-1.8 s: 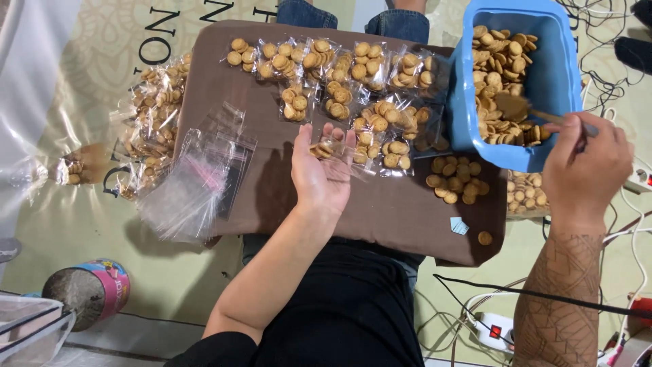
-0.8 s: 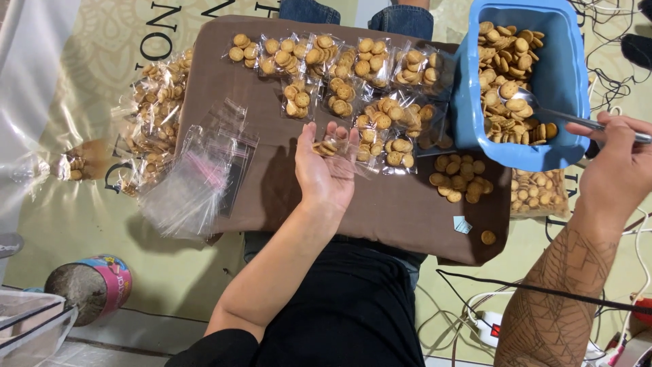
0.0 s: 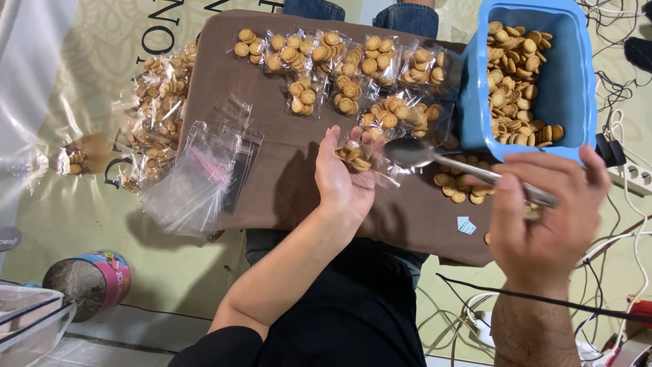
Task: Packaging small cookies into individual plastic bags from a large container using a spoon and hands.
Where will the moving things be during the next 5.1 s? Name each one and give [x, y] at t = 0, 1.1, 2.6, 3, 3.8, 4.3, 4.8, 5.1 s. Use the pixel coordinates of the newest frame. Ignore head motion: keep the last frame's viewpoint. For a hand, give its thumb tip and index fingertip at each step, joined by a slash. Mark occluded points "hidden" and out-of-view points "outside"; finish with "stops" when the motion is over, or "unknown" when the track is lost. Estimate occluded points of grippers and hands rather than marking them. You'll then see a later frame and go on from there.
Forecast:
metal spoon: [469, 169] [530, 134] stops
small clear plastic cookie bag: [359, 159] [384, 178] [408, 160] [410, 149] [405, 157] [429, 118] [448, 87] [445, 86]
left hand: [334, 130]/[347, 134] [385, 154]/[388, 123] [399, 161]/[398, 151] [398, 162]/[397, 161] [390, 158]/[403, 158] [425, 121]/[433, 89] [447, 80]/[451, 47] [406, 100]/[401, 71]
right hand: [508, 172]/[504, 180] [411, 193]/[412, 188] [430, 156]/[434, 156] [429, 162]/[426, 163] [410, 167]/[407, 173] [417, 201]/[416, 194] [410, 198]/[412, 191] [404, 196]/[405, 187]

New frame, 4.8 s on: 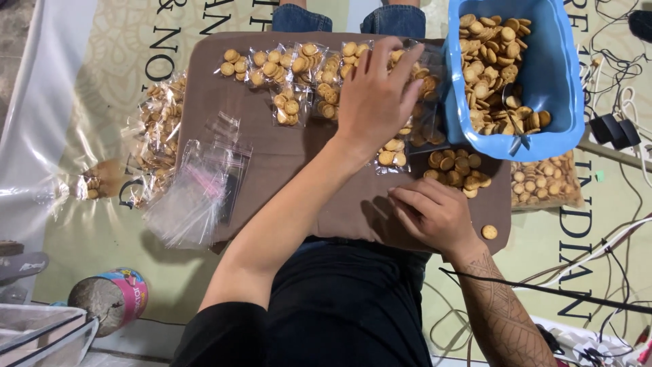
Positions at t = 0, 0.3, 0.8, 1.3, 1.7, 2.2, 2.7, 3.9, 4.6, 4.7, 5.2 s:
small clear plastic cookie bag: hidden hidden hidden hidden [186, 179] [338, 180] [354, 191] [357, 194] [342, 164] [342, 163] [342, 168]
left hand: [419, 78]/[417, 47] [374, 103]/[364, 76] [216, 192]/[205, 188] [202, 189]/[202, 182] [210, 175]/[227, 174] [324, 157]/[348, 162] [368, 184]/[359, 173] [380, 233]/[355, 168] [354, 161]/[315, 111] [360, 166]/[312, 110] [373, 178]/[307, 116]
right hand: [391, 199]/[392, 191] [386, 197]/[386, 188] [379, 193]/[378, 191] [378, 192]/[377, 192] [382, 195]/[380, 181] [350, 184]/[350, 190] [384, 186]/[415, 164] [386, 182]/[376, 181] [351, 210]/[343, 194] [347, 214]/[338, 200] [357, 212]/[343, 197]

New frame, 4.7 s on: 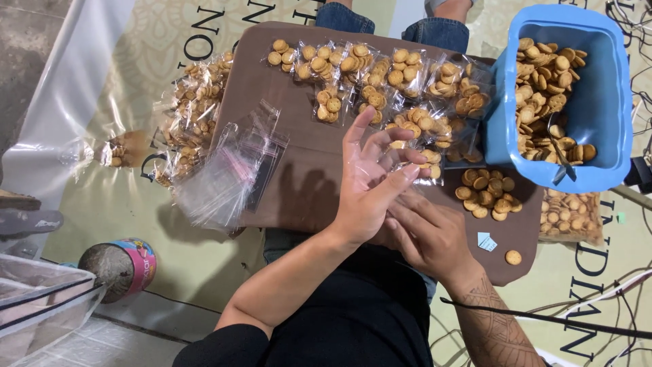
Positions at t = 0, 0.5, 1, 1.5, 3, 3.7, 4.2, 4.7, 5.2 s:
metal spoon: [558, 152] [558, 152] [558, 152] [558, 152] [604, 134] [606, 143] [506, 175] [536, 174] [583, 147]
small clear plastic cookie bag: [392, 166] [393, 171] [369, 167] [351, 164] [352, 165] [363, 159] [381, 158] [387, 172] [367, 166]
left hand: [412, 171]/[370, 109] [425, 185]/[367, 115] [368, 128]/[353, 117] [337, 120]/[334, 120] [338, 119]/[342, 121] [335, 119]/[346, 115] [352, 122]/[358, 122] [360, 137]/[375, 141] [338, 132]/[350, 132]
right hand: [388, 218]/[381, 202] [401, 217]/[388, 200] [407, 212]/[407, 210] [540, 180]/[577, 161] [638, 140]/[616, 141] outside/[651, 152] [564, 181]/[549, 185] [604, 198]/[596, 192] [633, 156]/[610, 159]

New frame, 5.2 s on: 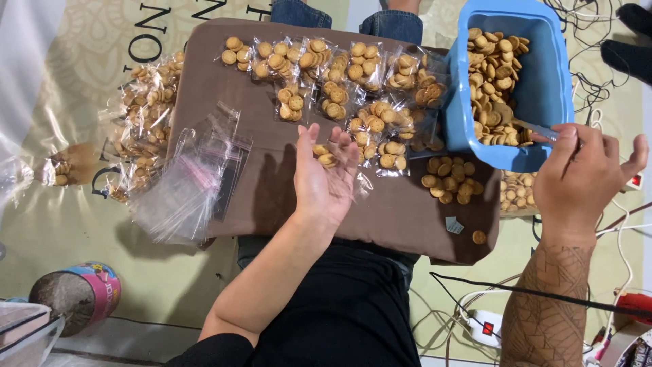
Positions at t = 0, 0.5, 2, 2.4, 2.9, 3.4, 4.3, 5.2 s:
metal spoon: [532, 126] [531, 124] [563, 134] [529, 131] [530, 129] [503, 174] [523, 129] [528, 128]
small clear plastic cookie bag: [334, 161] [334, 162] [347, 169] [348, 170] [347, 168] [353, 164] [358, 174] [389, 173]
left hand: [302, 129]/[315, 127] [301, 129]/[316, 127] [311, 142]/[331, 138] [316, 144]/[335, 142] [314, 142]/[332, 139] [319, 138]/[336, 138] [347, 147]/[348, 141] [400, 198]/[390, 169]
right hand: [574, 132]/[555, 136] [574, 131]/[558, 131] [609, 153]/[591, 148] [577, 135]/[558, 140] [584, 130]/[564, 136] [571, 175]/[556, 182] [514, 162]/[538, 155] [406, 161]/[408, 168]

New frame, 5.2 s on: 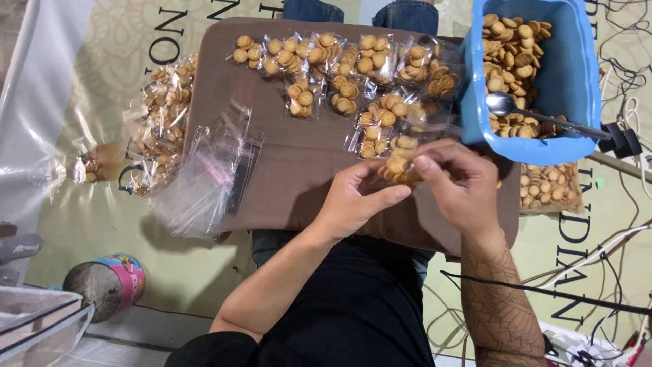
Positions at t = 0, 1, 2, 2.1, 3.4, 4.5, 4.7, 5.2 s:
small clear plastic cookie bag: [398, 168] [398, 156] [395, 137] [399, 110] [385, 72] stops
small clear plastic cookie bag: hidden hidden hidden hidden hidden [238, 161] [303, 144] [401, 173]
left hand: [409, 193]/[400, 164] [381, 161]/[381, 153] [390, 139]/[384, 122] [386, 112]/[387, 98] [221, 187]/[222, 183] [238, 168]/[233, 169] [296, 169]/[288, 171] [384, 180]/[363, 174]
right hand: [416, 155]/[418, 162] [416, 161]/[415, 156] [398, 156]/[398, 145] [407, 160]/[408, 148] [389, 178]/[387, 173] [394, 175]/[391, 168] [400, 176]/[393, 161] [403, 173]/[402, 175]

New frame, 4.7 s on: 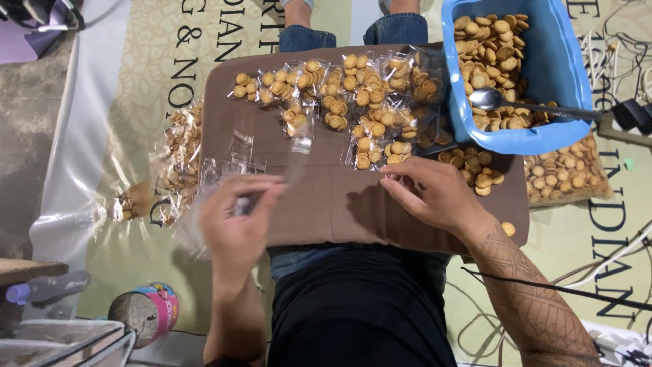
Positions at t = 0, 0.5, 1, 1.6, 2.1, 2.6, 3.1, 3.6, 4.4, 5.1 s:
small clear plastic cookie bag: [288, 163] [384, 179] [410, 163] [412, 184] [372, 196] [370, 186] [369, 184] [348, 184] [345, 165] [347, 164]
empty clear plastic bag: hidden [361, 189] [211, 197] [220, 199] hidden hidden hidden hidden hidden hidden
left hand: [283, 187]/[278, 189] [367, 188]/[349, 184] [212, 163]/[200, 157] [185, 161]/[155, 155] [374, 215]/[376, 200] [369, 198]/[364, 193] [361, 197]/[355, 191] [376, 185]/[304, 139] [383, 173]/[338, 121] [367, 160]/[301, 126]
right hand: [389, 181]/[380, 168] [387, 179]/[387, 180] [413, 171]/[414, 181] [397, 201]/[409, 207] [370, 208]/[376, 205] [371, 192]/[377, 177] [401, 170]/[404, 169] [386, 183]/[373, 185] [363, 205]/[359, 189] [361, 199]/[354, 188]

